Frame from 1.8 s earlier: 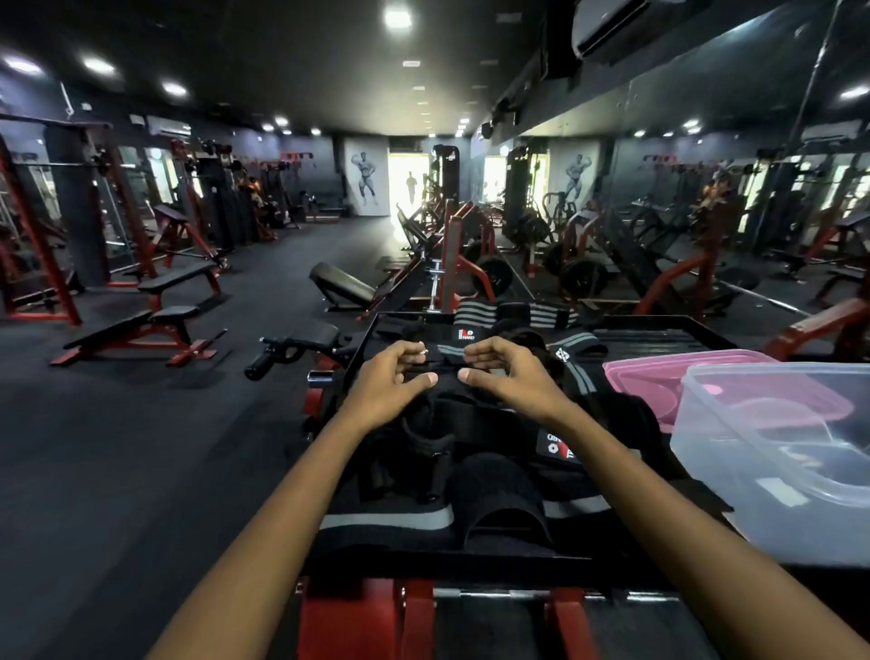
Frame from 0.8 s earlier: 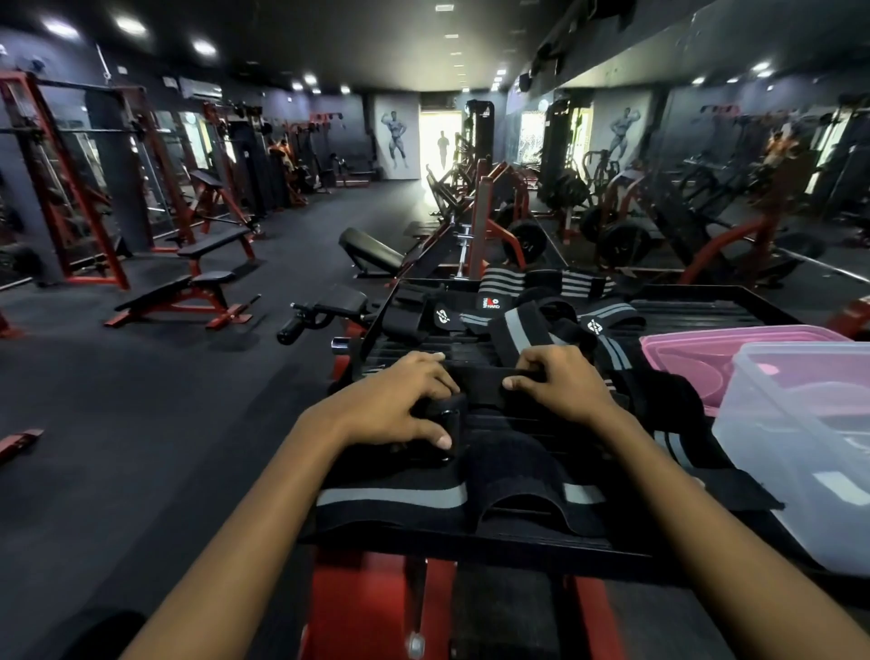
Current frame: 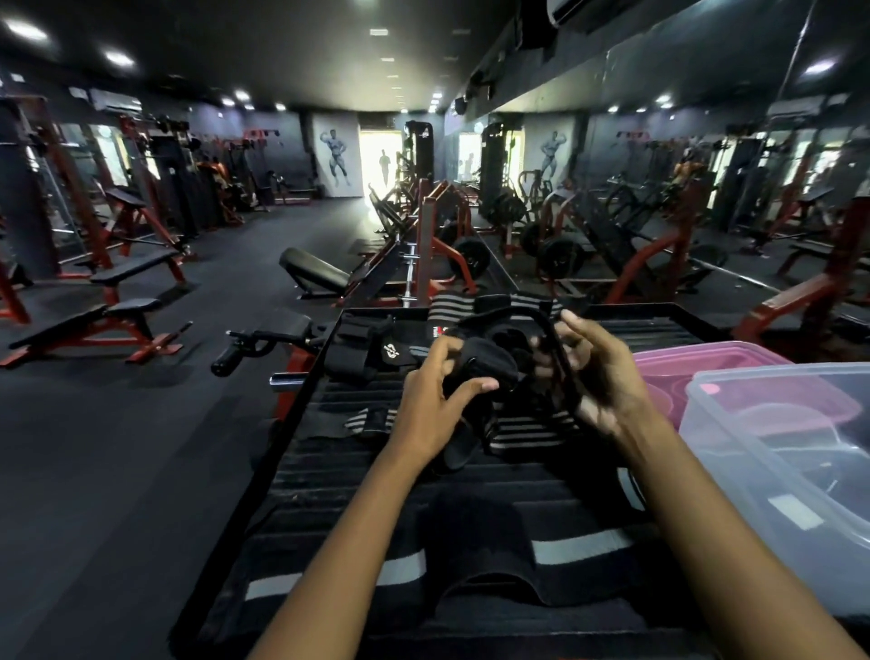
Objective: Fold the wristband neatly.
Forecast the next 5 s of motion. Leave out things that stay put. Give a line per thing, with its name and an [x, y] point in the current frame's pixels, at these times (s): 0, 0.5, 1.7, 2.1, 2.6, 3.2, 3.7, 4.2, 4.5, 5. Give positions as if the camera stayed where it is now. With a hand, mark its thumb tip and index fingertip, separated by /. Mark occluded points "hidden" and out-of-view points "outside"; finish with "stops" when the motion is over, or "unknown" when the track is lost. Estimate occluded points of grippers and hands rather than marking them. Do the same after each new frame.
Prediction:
black padded wrist strap with logo patch: [500, 357] [502, 351] [455, 368] [472, 370] [469, 357] [468, 368] [423, 356] [466, 361] [469, 370] [493, 374]
left hand: [495, 380]/[478, 359] [503, 386]/[489, 354] [448, 371]/[419, 303] [454, 370]/[430, 308] [441, 367]/[434, 307] [462, 370]/[441, 303] [411, 357]/[394, 298] [458, 362]/[416, 336] [460, 368]/[427, 336] [490, 411]/[460, 357]
right hand: [549, 319]/[548, 330] [513, 351]/[525, 297] [498, 406]/[451, 369] [492, 356]/[477, 355] [473, 317]/[483, 336] [483, 323]/[495, 343] [455, 455]/[451, 390] [509, 382]/[510, 336] [503, 383]/[522, 353] [515, 345]/[510, 365]

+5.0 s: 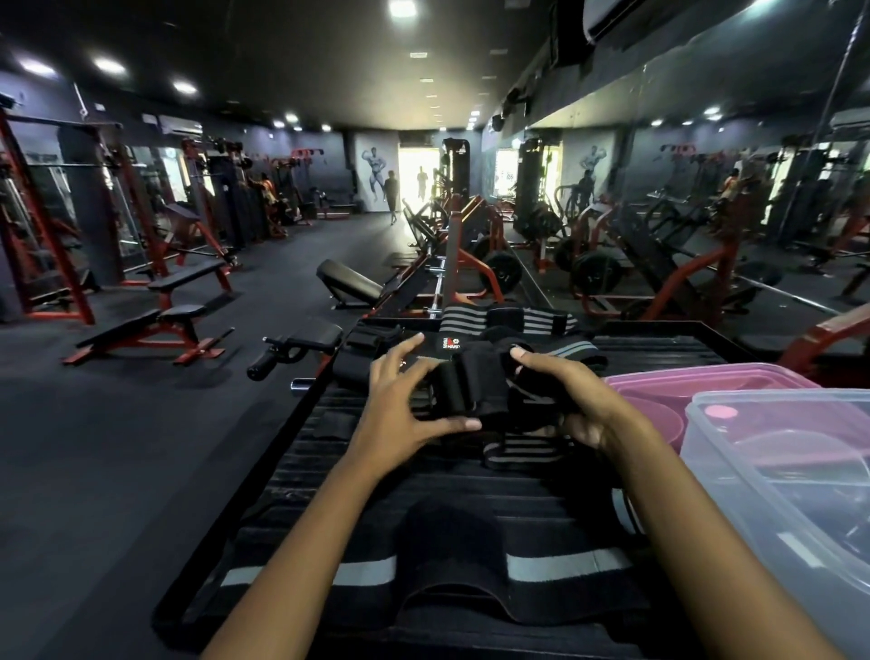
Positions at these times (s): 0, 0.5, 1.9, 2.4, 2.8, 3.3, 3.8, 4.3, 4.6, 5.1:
black padded wrist strap with logo patch: [483, 384] [467, 397] [458, 414] [456, 422] [457, 428] [448, 428] [449, 439] [452, 436] [454, 444] [453, 447]
left hand: [476, 420]/[454, 366] [445, 374]/[441, 401] [452, 413]/[441, 386] [450, 420]/[444, 394] [460, 453]/[451, 364] [448, 477]/[446, 369] [450, 477]/[448, 376] [464, 466]/[451, 375] [427, 430]/[456, 376] [457, 462]/[464, 393]
right hand: [504, 355]/[503, 376] [491, 389]/[500, 365] [486, 420]/[480, 358] [487, 421]/[475, 372] [479, 474]/[473, 377] [468, 494]/[459, 386] [466, 434]/[464, 388] [481, 438]/[463, 382] [487, 449]/[461, 389] [492, 453]/[455, 396]

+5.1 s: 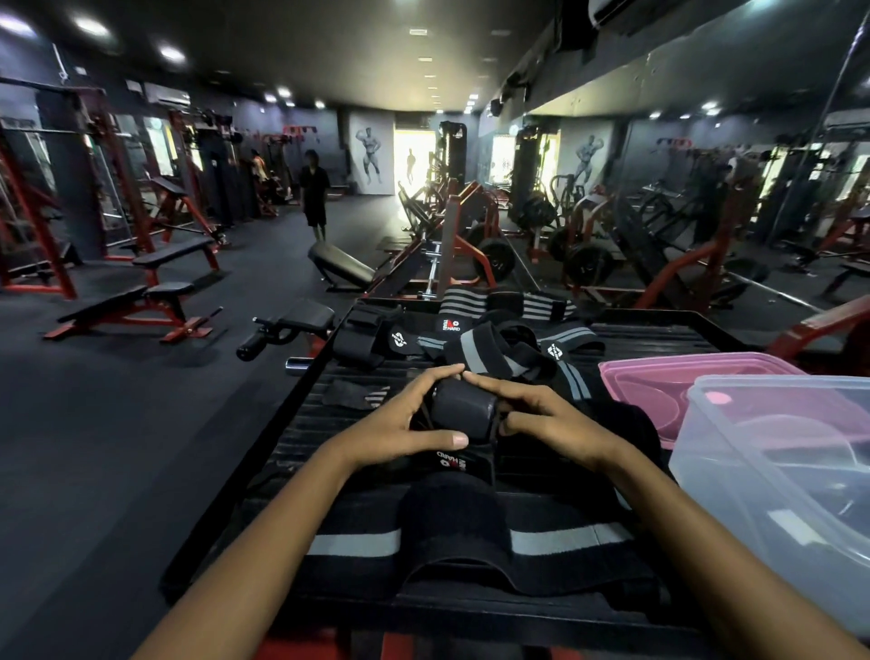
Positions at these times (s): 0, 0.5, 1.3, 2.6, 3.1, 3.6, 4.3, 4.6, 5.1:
black padded wrist strap with logo patch: [462, 422] [442, 400] [318, 411] [344, 419] stops
black padded wrist strap with logo patch: [360, 336] [360, 336] [355, 328] [473, 316] [510, 338] [489, 365] [515, 367] stops
black wrap with grey stripe: [478, 350] [478, 350] [478, 350] hidden hidden hidden hidden hidden [488, 370]
left hand: [461, 439]/[469, 372] [466, 435]/[452, 357] [363, 417]/[358, 374] [433, 330]/[424, 310] [496, 339]/[485, 321] [437, 293]/[463, 297] [507, 340]/[511, 308] [503, 340]/[514, 320] [464, 338]/[487, 313]
right hand: [496, 430]/[461, 374] [436, 440]/[444, 372] [371, 337]/[392, 326] [484, 365]/[509, 331] [526, 366]/[556, 343] [523, 360]/[521, 345] [525, 347]/[531, 359] [536, 354]/[542, 362] [553, 348]/[544, 327]

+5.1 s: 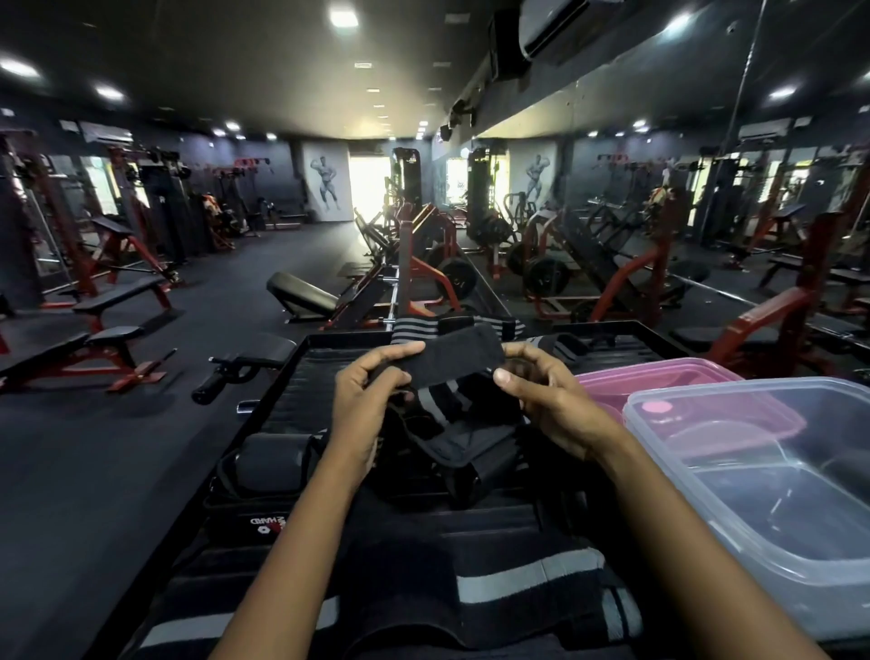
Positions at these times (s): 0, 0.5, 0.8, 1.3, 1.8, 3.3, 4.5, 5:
black padded wrist strap with logo patch: [455, 401] [453, 397] [452, 401] [466, 408] [475, 403] [451, 415] [460, 413] [461, 412]
left hand: [402, 375]/[423, 349] [399, 366]/[403, 344] [398, 375]/[409, 353] [437, 387]/[438, 371] [464, 410]/[483, 352] [408, 399]/[434, 375] [416, 394]/[440, 370] [427, 394]/[445, 371]
right hand: [487, 380]/[481, 357] [494, 377]/[488, 329] [490, 391]/[485, 333] [482, 399]/[476, 356] [475, 407]/[475, 372] [487, 403]/[480, 357] [489, 390]/[473, 355] [482, 393]/[472, 350]

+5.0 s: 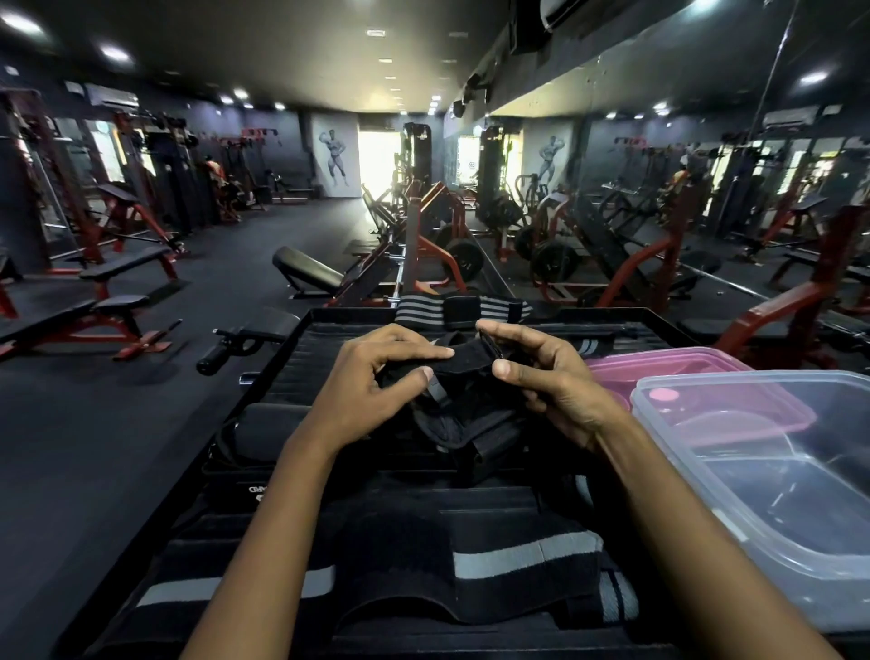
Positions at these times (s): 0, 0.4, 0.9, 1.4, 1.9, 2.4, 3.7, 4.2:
black padded wrist strap with logo patch: [465, 389] [471, 382] [486, 365] [495, 365] [465, 382] [470, 370] [473, 345] [482, 324]
left hand: [431, 370]/[450, 347] [473, 375]/[468, 323] [496, 371]/[469, 323] [468, 375]/[482, 366] [427, 340]/[457, 336] [438, 349]/[450, 329] [462, 359]/[428, 319] [468, 382]/[448, 335]
right hand: [487, 371]/[479, 327] [477, 364]/[477, 337] [522, 297]/[514, 294] [521, 251]/[528, 249] [480, 374]/[460, 358] [467, 422]/[507, 299] [501, 360]/[505, 349] [527, 325]/[519, 331]

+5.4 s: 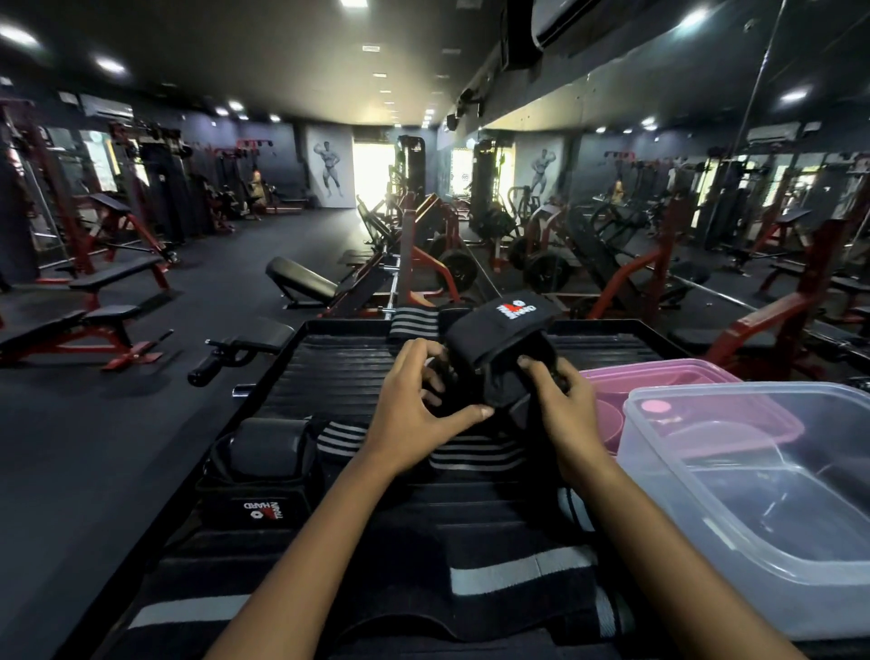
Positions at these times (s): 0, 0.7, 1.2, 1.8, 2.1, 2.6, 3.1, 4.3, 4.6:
black padded wrist strap with logo patch: [500, 348] [500, 366] [496, 388] [489, 392] [488, 391] [482, 390] [483, 378] [471, 380] [470, 387]
black wrap with grey stripe: hidden [453, 347] [458, 349] [454, 345] [453, 346] [444, 346] [433, 352] [386, 369] [386, 369]
left hand: [492, 406]/[454, 363] [486, 404]/[458, 388] [474, 402]/[461, 388] [457, 391]/[449, 385] [450, 389]/[443, 385] [435, 384]/[430, 382] [381, 384]/[391, 380] [457, 340]/[446, 332] [452, 347]/[448, 338]
right hand: [520, 356]/[520, 369] [511, 377]/[523, 323] [506, 381]/[491, 365] [513, 370]/[499, 355] [518, 369]/[502, 354] [519, 367]/[504, 351] [546, 364]/[529, 344] [469, 459]/[456, 440] [466, 461]/[454, 432]

